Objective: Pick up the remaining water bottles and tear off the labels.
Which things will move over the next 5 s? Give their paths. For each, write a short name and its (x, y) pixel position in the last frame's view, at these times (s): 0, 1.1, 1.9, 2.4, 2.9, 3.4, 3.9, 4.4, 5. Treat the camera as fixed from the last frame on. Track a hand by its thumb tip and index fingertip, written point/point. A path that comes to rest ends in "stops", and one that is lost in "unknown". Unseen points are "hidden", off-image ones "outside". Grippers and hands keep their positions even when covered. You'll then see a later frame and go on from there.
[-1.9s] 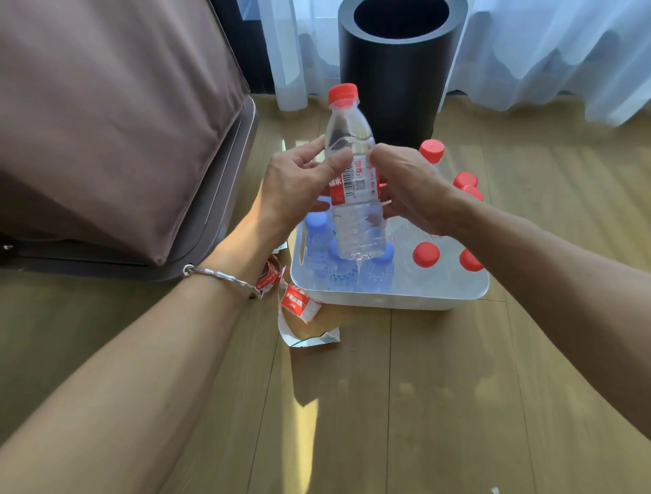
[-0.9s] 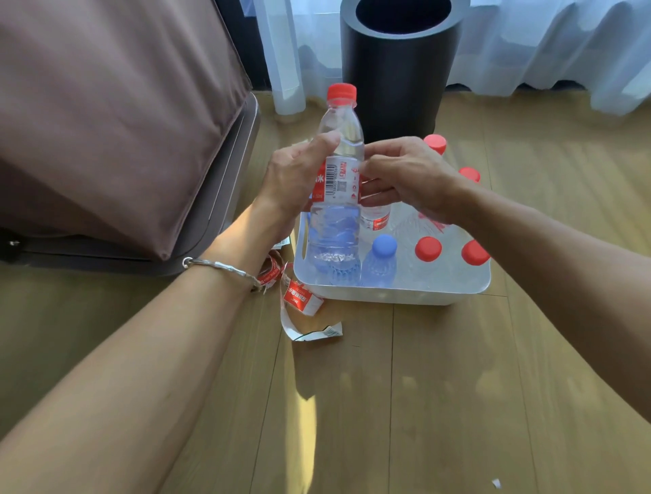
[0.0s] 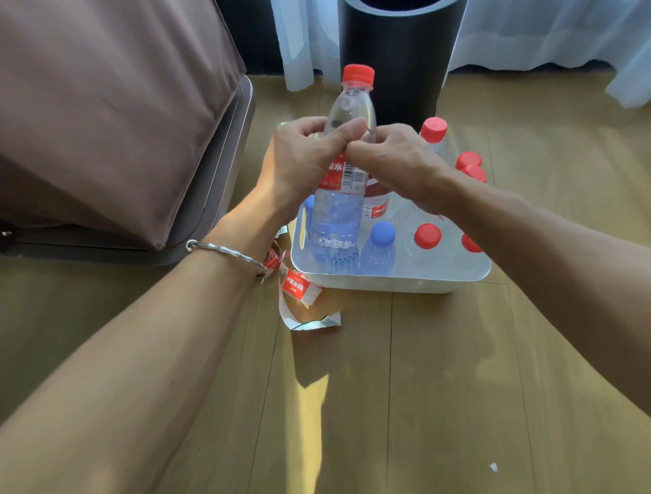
clear water bottle with red cap and red-white label: (345, 165) (339, 168) (338, 168) (340, 162) (341, 156) (347, 151) (342, 144) (351, 142) (340, 139)
left hand: (362, 124)/(355, 133) (343, 117)/(354, 143) (341, 117)/(351, 143) (343, 109)/(359, 129) (345, 105)/(356, 132) (347, 99)/(364, 122) (337, 102)/(353, 115) (351, 96)/(361, 108) (330, 88)/(353, 114)
right hand: (342, 150)/(339, 160) (349, 143)/(337, 159) (346, 148)/(336, 157) (345, 143)/(338, 156) (344, 135)/(336, 149) (353, 134)/(341, 138) (347, 134)/(330, 130) (351, 136)/(334, 127) (339, 123)/(337, 107)

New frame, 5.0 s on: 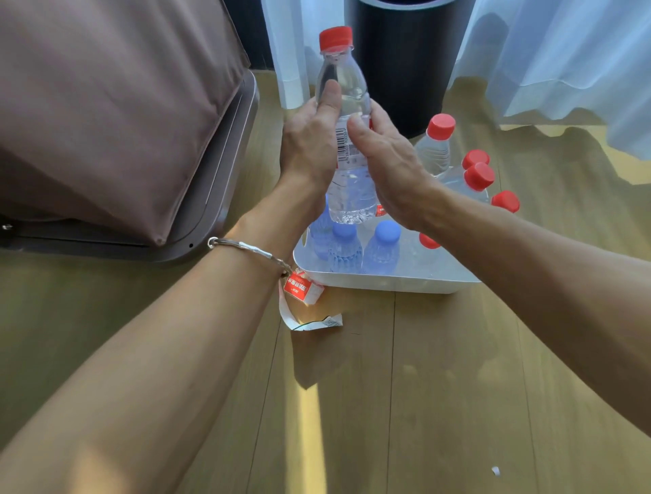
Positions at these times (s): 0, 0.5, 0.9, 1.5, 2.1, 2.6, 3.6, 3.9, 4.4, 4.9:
clear water bottle with red cap and red-white label: (346, 135) (349, 133) (349, 133) (332, 91) (356, 68) (373, 85) (364, 94) (362, 93) (373, 112) (367, 121)
left hand: (337, 83)/(359, 109) (340, 81)/(363, 107) (342, 76)/(362, 97) (302, 6)/(314, 69) (367, 89)/(358, 43) (362, 101)/(360, 70) (345, 77)/(335, 87) (348, 65)/(335, 85) (355, 90)/(357, 79) (395, 155)/(349, 86)
right hand: (344, 118)/(343, 102) (356, 126)/(338, 105) (350, 128)/(344, 102) (311, 109)/(344, 51) (339, 138)/(371, 24) (347, 130)/(370, 62) (339, 142)/(354, 85) (334, 136)/(375, 56) (343, 116)/(365, 81) (359, 95)/(360, 76)

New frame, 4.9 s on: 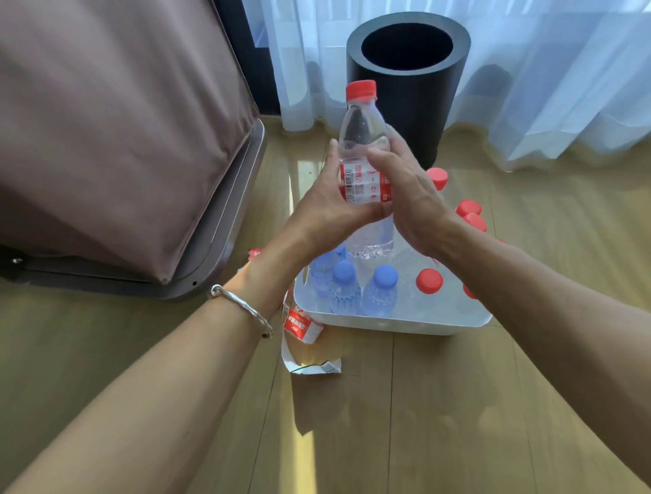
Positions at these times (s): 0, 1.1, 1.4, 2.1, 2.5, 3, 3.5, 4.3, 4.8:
clear water bottle with red cap and red-white label: (366, 176) (370, 172) (370, 171) (377, 178) (372, 186) (349, 194) (345, 194) (345, 192) (344, 188)
left hand: (392, 208)/(350, 144) (391, 195)/(331, 117) (393, 193)/(331, 116) (399, 198)/(339, 118) (396, 206)/(335, 127) (376, 216)/(364, 204) (354, 185)/(350, 200) (349, 178)/(349, 193) (344, 181)/(359, 160)
right hand: (359, 156)/(360, 136) (381, 171)/(364, 123) (371, 178)/(372, 121) (375, 188)/(376, 132) (362, 167)/(373, 141) (359, 171)/(360, 150) (354, 176)/(360, 148) (349, 178)/(360, 149) (346, 182)/(363, 151)

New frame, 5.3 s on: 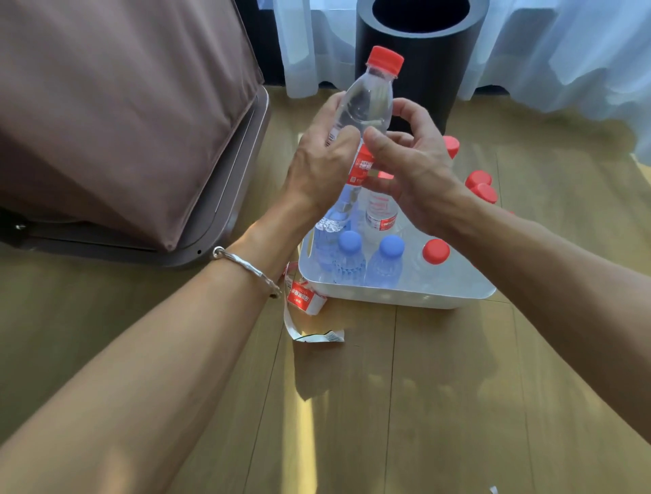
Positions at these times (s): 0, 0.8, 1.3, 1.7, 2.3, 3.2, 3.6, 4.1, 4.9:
clear water bottle with red cap and red-white label: (354, 145) (353, 146) (351, 148) (347, 148) (376, 119) (339, 166) (341, 167) (332, 158) (337, 157)
left hand: (352, 136)/(369, 109) (354, 139)/(325, 92) unknown
right hand: (362, 136)/(372, 115) (364, 131)/(365, 99) (359, 135)/(371, 103) (349, 141)/(352, 110) (386, 80)/(383, 66) (339, 152)/(321, 126) (341, 169)/(332, 127) (337, 147)/(321, 132) (348, 156)/(327, 125)

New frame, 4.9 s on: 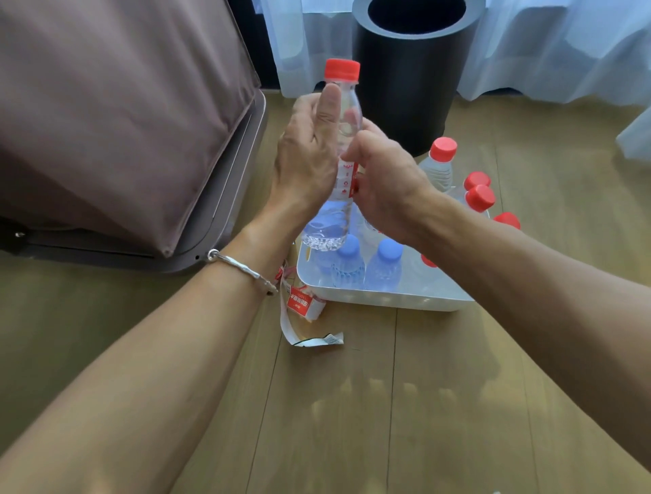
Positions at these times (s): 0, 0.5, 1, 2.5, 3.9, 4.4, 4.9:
clear water bottle with red cap and red-white label: (333, 161) (342, 164) (324, 164) (340, 175) (356, 162) (380, 132) (372, 159)
left hand: (329, 86)/(340, 115) (359, 95)/(353, 112) (327, 72)/(338, 130) (339, 83)/(350, 135) (367, 136)/(372, 135) (359, 121)/(381, 122) (363, 145)/(377, 160)
right hand: (343, 160)/(322, 129) (342, 161)/(340, 115) (331, 168)/(310, 135) (345, 170)/(329, 171) (356, 124)/(343, 117) (385, 79)/(375, 90) (374, 119)/(365, 128)

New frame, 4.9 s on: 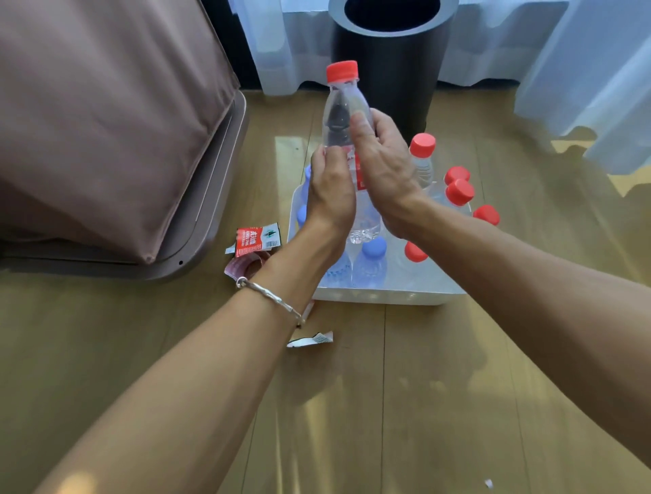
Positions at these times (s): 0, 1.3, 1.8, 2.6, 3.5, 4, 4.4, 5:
clear water bottle with red cap and red-white label: (352, 158) (351, 142) (332, 150) (347, 156) (327, 158) (333, 174) (334, 157) (317, 164)
left hand: (341, 144)/(357, 158) (388, 163)/(335, 110) (378, 168)/(310, 109) (348, 136)/(349, 129) (331, 155)/(347, 155) (332, 174)/(337, 164) (341, 158)/(351, 150) (314, 165)/(309, 141)
right hand: (352, 117)/(343, 127) (366, 63)/(334, 104) (333, 146)/(315, 156) (343, 154)/(327, 152) (323, 158)/(310, 164) (323, 176)/(310, 180) (330, 175)/(315, 167) (307, 158)/(303, 169)

